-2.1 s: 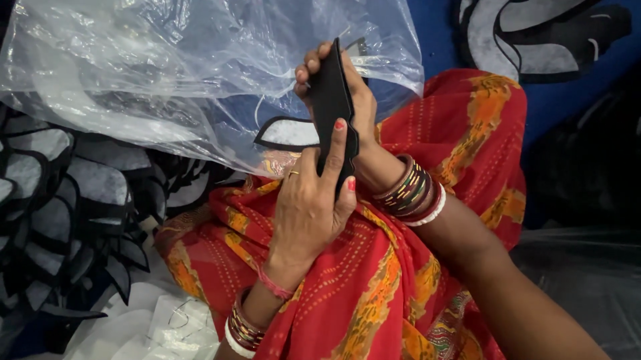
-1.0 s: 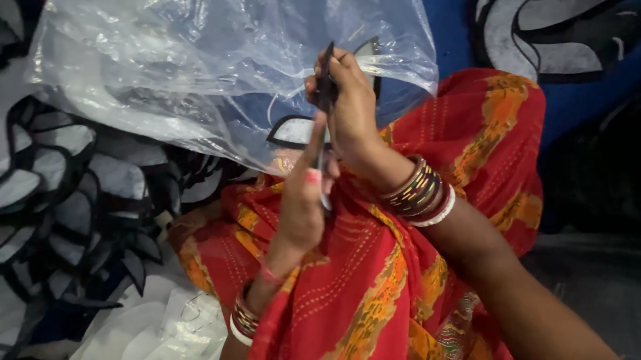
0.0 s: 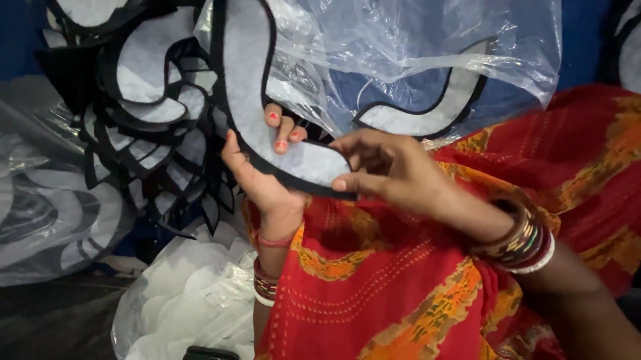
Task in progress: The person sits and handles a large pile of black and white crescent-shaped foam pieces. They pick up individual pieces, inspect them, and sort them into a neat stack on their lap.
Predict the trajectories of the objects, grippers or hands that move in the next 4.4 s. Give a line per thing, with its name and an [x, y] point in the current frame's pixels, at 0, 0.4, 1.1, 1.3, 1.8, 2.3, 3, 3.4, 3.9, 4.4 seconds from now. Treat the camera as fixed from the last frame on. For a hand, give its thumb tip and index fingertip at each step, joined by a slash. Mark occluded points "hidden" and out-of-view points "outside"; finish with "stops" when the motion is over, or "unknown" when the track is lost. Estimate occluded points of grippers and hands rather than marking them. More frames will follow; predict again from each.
black-edged white crescent foam piece: [252, 130] [250, 129] [88, 39] outside outside outside outside outside hidden hidden
black-edged white crescent foam piece: hidden hidden [322, 171] [289, 130] [297, 122] [388, 71] [379, 91] [342, 118] stops
black-edged white crescent foam piece: [441, 115] [441, 115] [441, 115] [441, 115] [488, 136] [357, 132] [362, 139] [372, 129] [397, 121] [397, 132]
left hand: [227, 132]/[263, 117] [228, 134]/[258, 117] [276, 143]/[298, 115] [270, 146]/[294, 117] [273, 139]/[310, 109] [327, 137]/[361, 124] [341, 139]/[381, 129] [326, 140]/[373, 145] [324, 136]/[358, 133] [326, 139]/[359, 132]
right hand: [339, 184]/[332, 153] [341, 190]/[331, 149] [206, 74]/[200, 8] [342, 123]/[353, 124] [407, 135]/[408, 120] [412, 93]/[418, 78] [410, 100]/[418, 82] [435, 83]/[432, 70] [424, 70]/[419, 36] [419, 77]/[414, 40]

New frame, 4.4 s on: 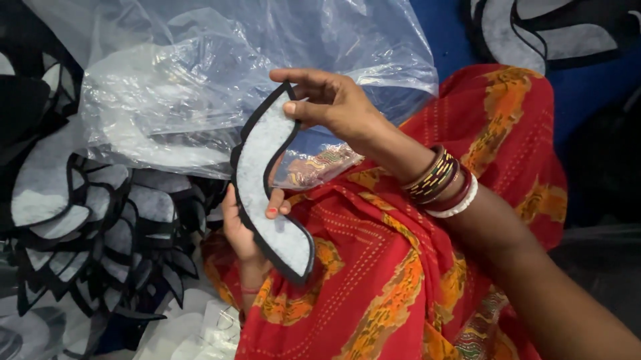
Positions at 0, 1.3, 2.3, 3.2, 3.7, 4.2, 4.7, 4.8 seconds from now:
black-edged white crescent foam piece: [237, 158] hidden hidden [300, 141] [316, 129] [318, 130] hidden hidden
black-edged white crescent foam piece: [254, 180] [284, 175] [282, 171] [300, 143] [290, 151] [279, 159] [268, 167] [210, 171]
left hand: [230, 186]/[259, 171] [260, 188]/[291, 149] [263, 190]/[289, 148] [305, 195]/[291, 144] [350, 190]/[322, 136] [351, 187]/[325, 135] [270, 179]/[263, 131] [210, 177]/[224, 137]
right hand: [288, 109]/[275, 76] [302, 101]/[291, 81] [300, 101]/[291, 80] [298, 103]/[284, 81] [299, 93]/[277, 78] [308, 88]/[286, 81] [290, 101]/[275, 86] [270, 127]/[255, 115]

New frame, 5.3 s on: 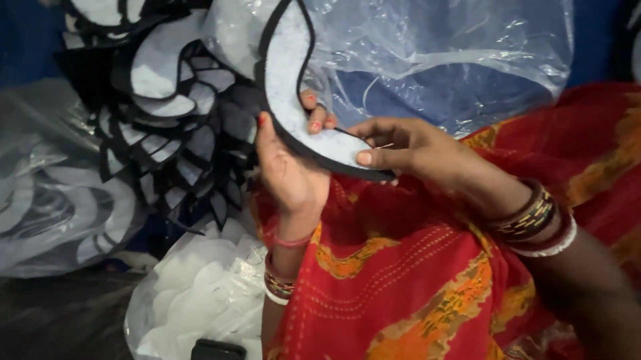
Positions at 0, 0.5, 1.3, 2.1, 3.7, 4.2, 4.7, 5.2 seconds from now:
clear plastic bag: [411, 55] [411, 55] [411, 55] [411, 55] outside outside outside outside
black-edged white crescent foam piece: hidden hidden [332, 34] hidden [342, 76] [370, 86] [392, 94] [378, 81]
black-edged white crescent foam piece: [288, 115] [288, 115] [312, 132] [399, 163] [203, 105] [53, 107] stops
left hand: [260, 114]/[295, 93] [259, 114]/[294, 104] [275, 139]/[308, 139] [323, 176]/[392, 173] [328, 43]/[344, 46] [317, 42]/[324, 25] [379, 45]/[389, 39] [382, 78]/[397, 68]
right hand: [361, 159]/[347, 142] [364, 177]/[359, 171] [398, 154]/[409, 123] [420, 81]/[416, 51] outside outside [610, 137]/[583, 140] outside

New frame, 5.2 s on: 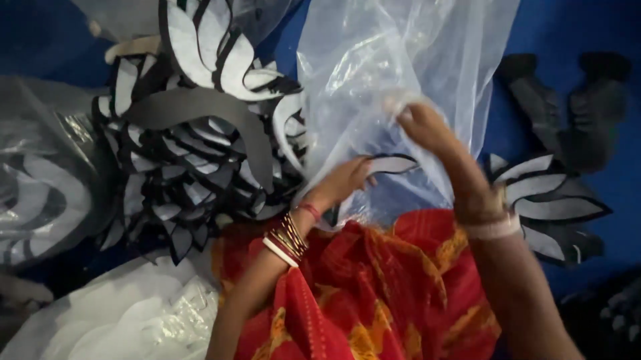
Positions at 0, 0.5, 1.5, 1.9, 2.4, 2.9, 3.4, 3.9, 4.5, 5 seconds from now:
clear plastic bag: [401, 90] [368, 82] stops
black-edged white crescent foam piece: [376, 166] [428, 228] [333, 321] stops
black-edged white crescent foam piece: [220, 108] [220, 108] [220, 108] [140, 159] outside hidden hidden hidden hidden hidden
black-edged white crescent foam piece: hidden hidden [101, 96] [101, 96] [106, 92] [108, 89] [9, 40] [69, 86] stops
bunch of black and white crescent foam pieces: hidden hidden [206, 65] [206, 65] [206, 65] [202, 53] [231, 67] [251, 68] [258, 86] [271, 79]
left hand: [370, 164]/[379, 161] [403, 220]/[417, 207] [93, 174]/[88, 154] [91, 139]/[120, 136] [127, 107]/[123, 106] [132, 103]/[134, 110] [45, 56]/[10, 42] [231, 90]/[198, 66] [249, 122]/[221, 93] [249, 116]/[239, 96]
right hand: [392, 112]/[392, 115] [452, 245]/[455, 231] [247, 226]/[244, 113] [199, 173]/[214, 124] outside [214, 65]/[237, 63] [248, 101]/[279, 76] [273, 81]/[295, 80] [248, 98]/[276, 73] [277, 100]/[268, 90]

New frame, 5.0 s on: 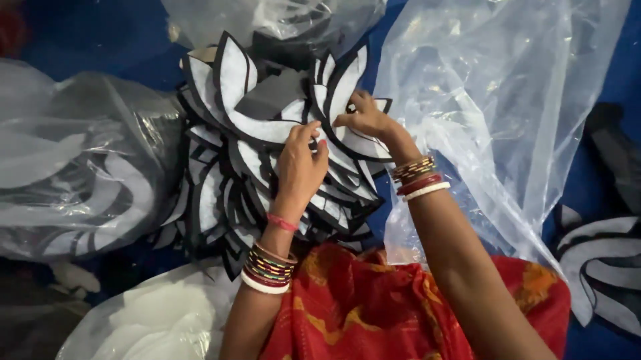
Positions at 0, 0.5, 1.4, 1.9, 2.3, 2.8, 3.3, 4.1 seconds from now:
black-edged white crescent foam piece: hidden hidden hidden [206, 154] [206, 154] [200, 152] [159, 138] hidden
bunch of black and white crescent foam pieces: [340, 110] [346, 127] [377, 114] [266, 137] [267, 132] [274, 143] [277, 144] [286, 140]
left hand: [323, 143]/[318, 123] [300, 127]/[281, 81] [262, 133]/[262, 144] [275, 174]/[265, 165] [281, 189]/[255, 169] [202, 158]/[206, 160] [194, 191]/[158, 187] [292, 168]/[247, 137]
right hand: [340, 130]/[334, 120] [329, 165]/[348, 128] [357, 126]/[373, 103] [248, 159]/[271, 132] [241, 157]/[271, 121] [252, 170]/[272, 152] [269, 131]/[283, 123] [278, 143]/[295, 143]

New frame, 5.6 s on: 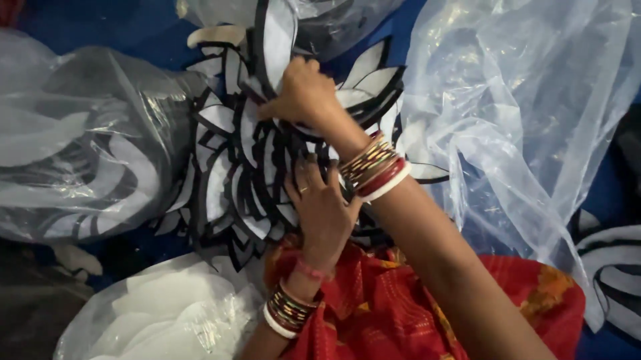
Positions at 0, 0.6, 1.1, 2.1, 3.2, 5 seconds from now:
clear plastic bag: [511, 120] [511, 120] [511, 120] [511, 120] [545, 129] [522, 178]
bunch of black and white crescent foam pieces: [301, 80] [442, 116] [382, 170] [378, 200] [479, 291] hidden
left hand: [362, 191]/[331, 162] [372, 192]/[342, 168] [392, 180]/[334, 144] [341, 220]/[338, 185] [477, 176]/[470, 136] [345, 145]/[331, 124]
right hand: [260, 117]/[297, 72] [407, 51]/[408, 70] [408, 155]/[396, 167] [475, 198]/[455, 161] [482, 282]/[467, 279] [467, 334]/[449, 339]

